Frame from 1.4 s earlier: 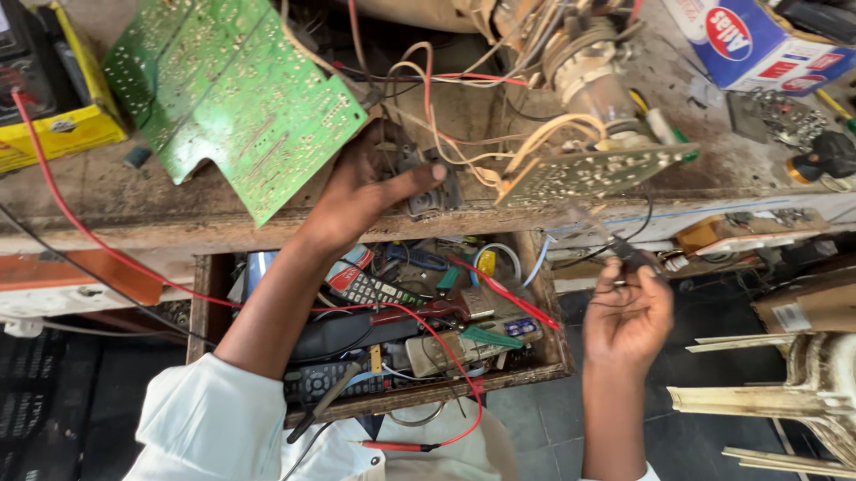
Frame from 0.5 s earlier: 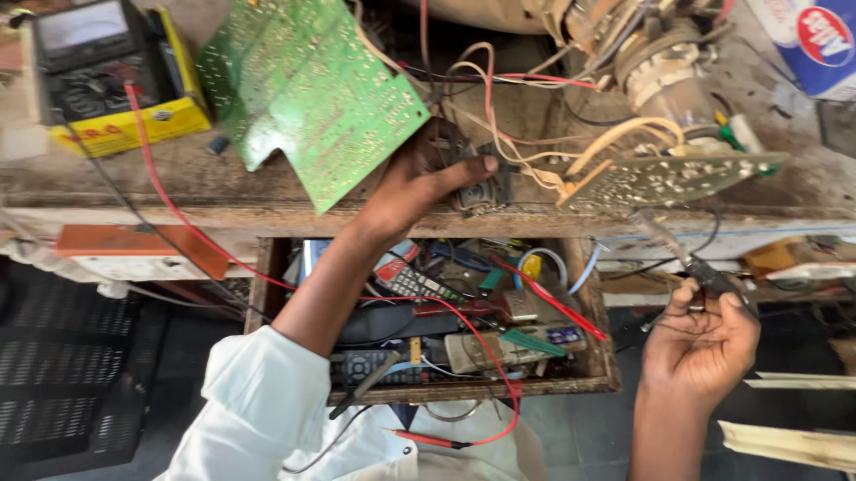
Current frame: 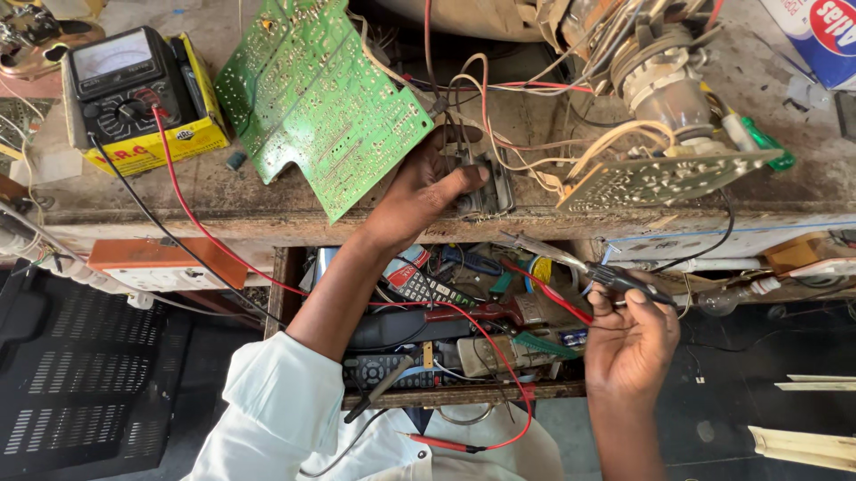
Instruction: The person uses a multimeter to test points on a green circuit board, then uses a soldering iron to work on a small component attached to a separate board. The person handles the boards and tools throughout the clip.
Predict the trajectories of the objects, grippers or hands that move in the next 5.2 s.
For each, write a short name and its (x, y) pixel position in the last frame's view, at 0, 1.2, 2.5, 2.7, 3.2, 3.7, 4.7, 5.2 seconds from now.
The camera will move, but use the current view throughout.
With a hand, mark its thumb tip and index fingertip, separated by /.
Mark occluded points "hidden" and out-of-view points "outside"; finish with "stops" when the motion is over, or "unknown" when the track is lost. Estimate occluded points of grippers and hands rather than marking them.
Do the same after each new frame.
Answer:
large green circuit board: (318, 104) (318, 104) (318, 104) (318, 104) (318, 104) (318, 104) (302, 108) (219, 103)
grey flyback transformer: (484, 184) (483, 190) (473, 211) (477, 219) (494, 248) (460, 255) (442, 248) (443, 201)
black-handled soldering iron: (605, 275) (588, 270) outside outside outside hidden hidden hidden
left hand: (482, 176)/(477, 139) (491, 180)/(481, 137) (481, 190)/(473, 151) (487, 193)/(477, 156) (500, 231)/(471, 175) (335, 46)/(290, 78) outside (81, 163)/(10, 139)
right hand: (639, 295)/(637, 274) (617, 289)/(616, 269) outside outside (571, 284)/(535, 264) (483, 264)/(457, 248) (474, 265)/(432, 211) (482, 234)/(456, 144)

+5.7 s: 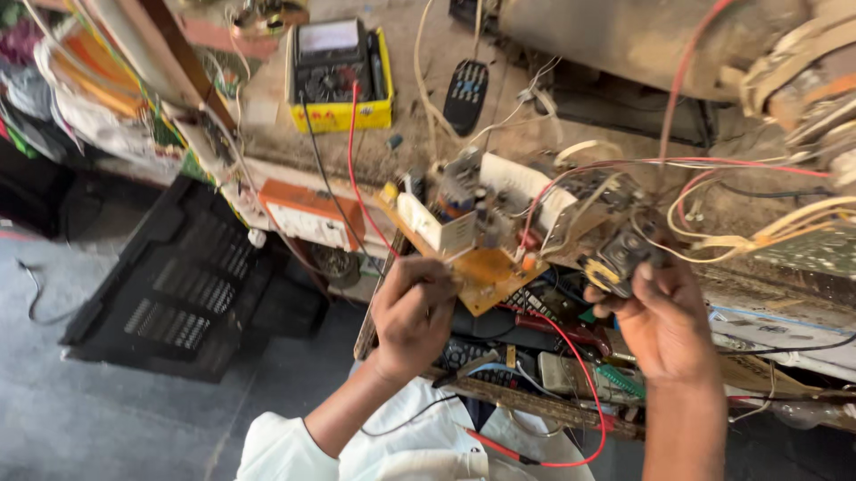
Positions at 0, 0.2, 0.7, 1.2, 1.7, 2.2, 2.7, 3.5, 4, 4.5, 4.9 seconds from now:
large green circuit board: (488, 227) (479, 223) (474, 224) (476, 222) (480, 223) (462, 224) (414, 203) (394, 164) (463, 234) (464, 232) (470, 222)
grey flyback transformer: (623, 258) (640, 274) (650, 268) (584, 269) (588, 263) (585, 262) (620, 243) (646, 306) (552, 264) (554, 238) (556, 226)
left hand: (448, 284)/(444, 288) (432, 285)/(421, 275) (445, 262)/(449, 250) (457, 259)/(451, 240) (467, 263)/(457, 234) (479, 290)/(455, 233) (425, 280)/(401, 204) (385, 213)/(379, 149) (480, 313)/(464, 242) (488, 296)/(476, 242) (498, 287)/(485, 238)
right hand: (646, 274)/(635, 229) (672, 279)/(645, 252) (665, 277)/(662, 258) (609, 285)/(588, 241) (612, 286)/(589, 230) (596, 287)/(584, 218) (642, 276)/(629, 194) (673, 336)/(635, 267) (556, 292)/(559, 229) (560, 260)/(559, 226) (566, 254)/(559, 209)

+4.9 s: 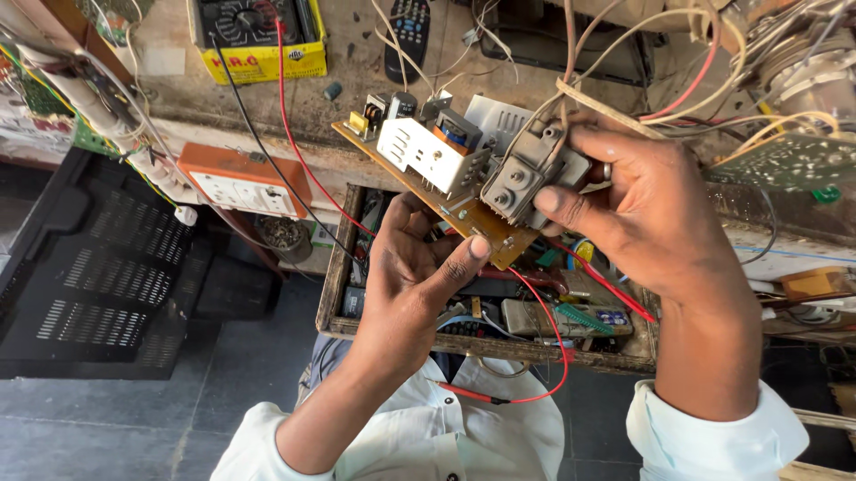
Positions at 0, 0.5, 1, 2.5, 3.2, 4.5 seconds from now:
grey flyback transformer: (532, 171) (530, 174) (533, 173) (531, 168) (525, 185) (541, 194)
left hand: (482, 241)/(458, 189) (485, 241)/(457, 180) (482, 239)/(454, 175) (476, 238)/(446, 171) (482, 252)/(455, 181) (486, 248)/(472, 203)
right hand: (545, 201)/(534, 153) (537, 202)/(534, 144) (539, 203)/(536, 138) (540, 198)/(538, 131) (543, 217)/(557, 154) (544, 220)/(575, 147)

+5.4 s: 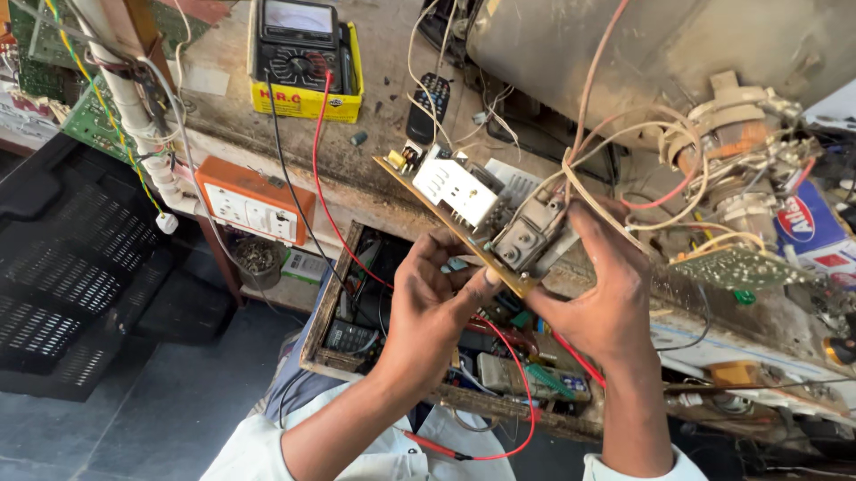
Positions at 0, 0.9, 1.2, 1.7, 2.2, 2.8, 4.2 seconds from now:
large green circuit board: (465, 211) (475, 209) (522, 237) (563, 223) (556, 219) (524, 229) (521, 231)
grey flyback transformer: (535, 232) (547, 224) (559, 227) (617, 211) (612, 210) (610, 177) hidden
left hand: (496, 276)/(479, 240) (477, 255)/(440, 217) (486, 261)/(558, 164) (524, 257)/(632, 140) (496, 225)/(636, 147) (559, 201)/(588, 203) (574, 211)/(575, 197)
right hand: (524, 279)/(566, 200) (539, 267)/(586, 192) (557, 277)/(597, 192) (596, 273)/(650, 172) (572, 264)/(638, 185) (600, 257)/(613, 231) (593, 255)/(591, 233)

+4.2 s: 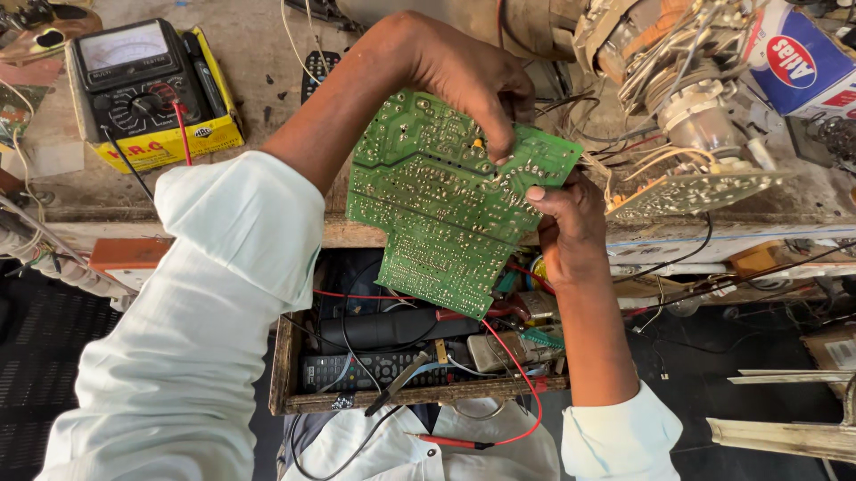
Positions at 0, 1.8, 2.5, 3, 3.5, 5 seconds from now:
large green circuit board: (452, 198) hidden hidden (428, 204) (442, 206) (443, 204)
red multimeter probe: (452, 442) (452, 442) (478, 387) (583, 292) (721, 165) hidden
right hand: (539, 197)/(534, 167) (617, 288)/(616, 280) (550, 428)/(516, 412) (717, 434)/(641, 422) (712, 196)/(726, 153) (669, 207)/(678, 196)

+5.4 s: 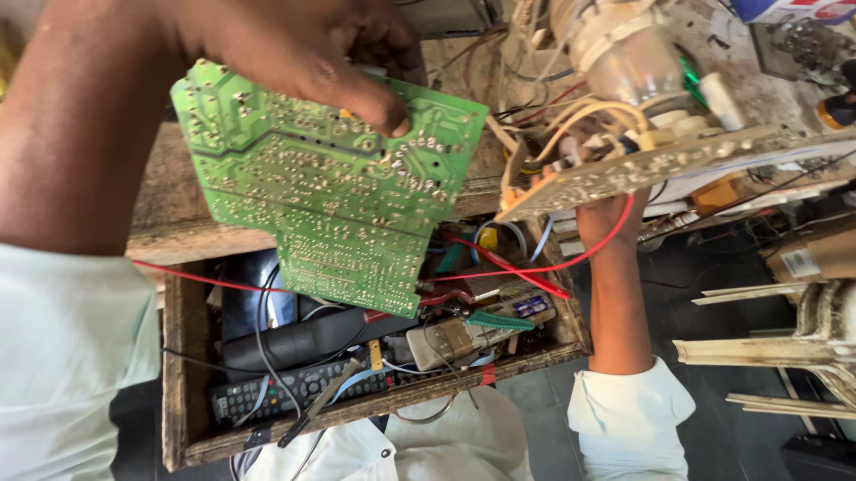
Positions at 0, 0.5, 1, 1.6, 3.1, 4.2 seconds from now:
large green circuit board: (341, 180) (355, 191) (687, 328) (339, 194) (343, 188) (360, 198)
left hand: (393, 129)/(397, 98) (420, 126)/(425, 84) (497, 174)/(490, 136) (396, 141)/(393, 112) (408, 139)/(398, 109) (409, 144)/(408, 120)
right hand: (620, 158)/(606, 137) (634, 138)/(605, 124) (550, 99)/(537, 87) (561, 137)/(567, 134) (608, 173)/(614, 145) (502, 227)/(517, 207)

